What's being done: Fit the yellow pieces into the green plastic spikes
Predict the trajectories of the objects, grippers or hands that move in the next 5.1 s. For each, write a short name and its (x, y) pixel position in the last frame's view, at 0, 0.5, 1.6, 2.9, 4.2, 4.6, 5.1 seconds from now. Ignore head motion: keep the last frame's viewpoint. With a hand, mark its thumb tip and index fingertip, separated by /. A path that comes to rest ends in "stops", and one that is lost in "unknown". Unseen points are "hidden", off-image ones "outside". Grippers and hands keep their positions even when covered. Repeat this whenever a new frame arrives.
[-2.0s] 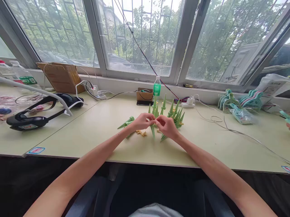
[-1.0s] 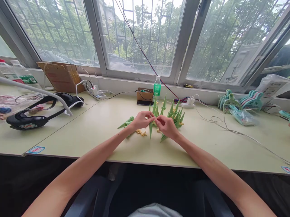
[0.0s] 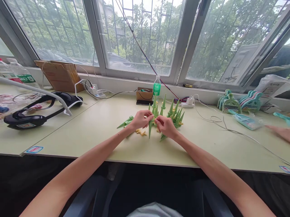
green plastic spike: (150, 126) (150, 126) (150, 125) (152, 125) (152, 121) (154, 119) (155, 117)
small yellow valve piece: (155, 120) (154, 120) (155, 121) (156, 120) (157, 117) stops
left hand: (155, 116)/(152, 119) (155, 116)/(152, 119) (155, 117)/(153, 119) (155, 116)/(154, 118) (154, 109)/(149, 121) (154, 110)/(151, 121) (156, 110)/(153, 118)
right hand: (155, 121)/(157, 125) (155, 120)/(158, 125) (155, 120)/(158, 126) (155, 119)/(160, 126) (159, 116)/(159, 121) stops

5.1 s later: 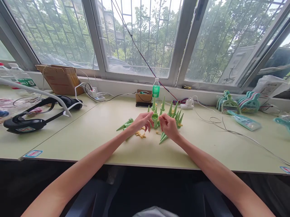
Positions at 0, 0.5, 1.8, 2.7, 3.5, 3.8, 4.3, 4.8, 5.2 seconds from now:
left hand: (155, 112)/(152, 120) (156, 114)/(154, 119) (157, 122)/(156, 112) (156, 121)/(157, 111) (151, 111)/(151, 114) (154, 112)/(154, 117) (155, 114)/(155, 117) (157, 118)/(156, 117) (157, 119)/(155, 117)

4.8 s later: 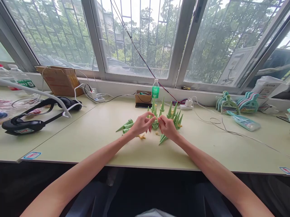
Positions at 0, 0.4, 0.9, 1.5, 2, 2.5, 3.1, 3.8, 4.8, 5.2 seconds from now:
green plastic spike: (153, 118) (154, 119) (156, 123) (157, 125) (156, 126) (155, 125) (155, 124) stops
left hand: (156, 118)/(156, 118) (157, 120)/(155, 117) (157, 122)/(156, 118) (158, 124)/(155, 118) (158, 124)/(153, 119) (157, 124)/(153, 120) (155, 122)/(152, 120) (156, 121)/(153, 118) (153, 113)/(154, 132) (152, 114)/(154, 131)

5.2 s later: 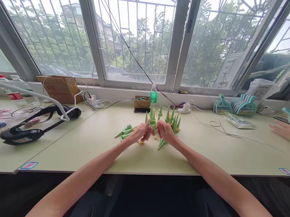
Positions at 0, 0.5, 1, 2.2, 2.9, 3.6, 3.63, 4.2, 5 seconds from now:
left hand: (151, 119)/(153, 136) (151, 119)/(152, 135) (150, 118)/(150, 133) (155, 126)/(151, 129) (156, 129)/(153, 125) (155, 130)/(156, 124) (155, 130)/(156, 124) (155, 128)/(156, 122) (155, 122)/(151, 136)

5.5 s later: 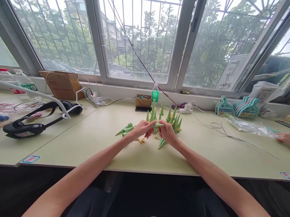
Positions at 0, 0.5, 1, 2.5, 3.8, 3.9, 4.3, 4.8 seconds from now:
left hand: (156, 122)/(152, 134) (156, 123)/(152, 132) (158, 127)/(151, 130) (156, 128)/(155, 126) (151, 117)/(148, 129) (152, 118)/(148, 132) (156, 120)/(152, 134) (156, 123)/(151, 133)

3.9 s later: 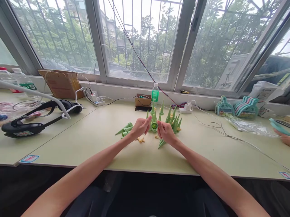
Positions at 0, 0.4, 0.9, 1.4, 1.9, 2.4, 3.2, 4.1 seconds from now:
left hand: (152, 117)/(148, 132) (155, 120)/(152, 134) (155, 122)/(151, 133) (156, 123)/(150, 132) (157, 125)/(150, 131) (157, 128)/(151, 129) (157, 129)/(153, 128) (157, 129)/(155, 127)

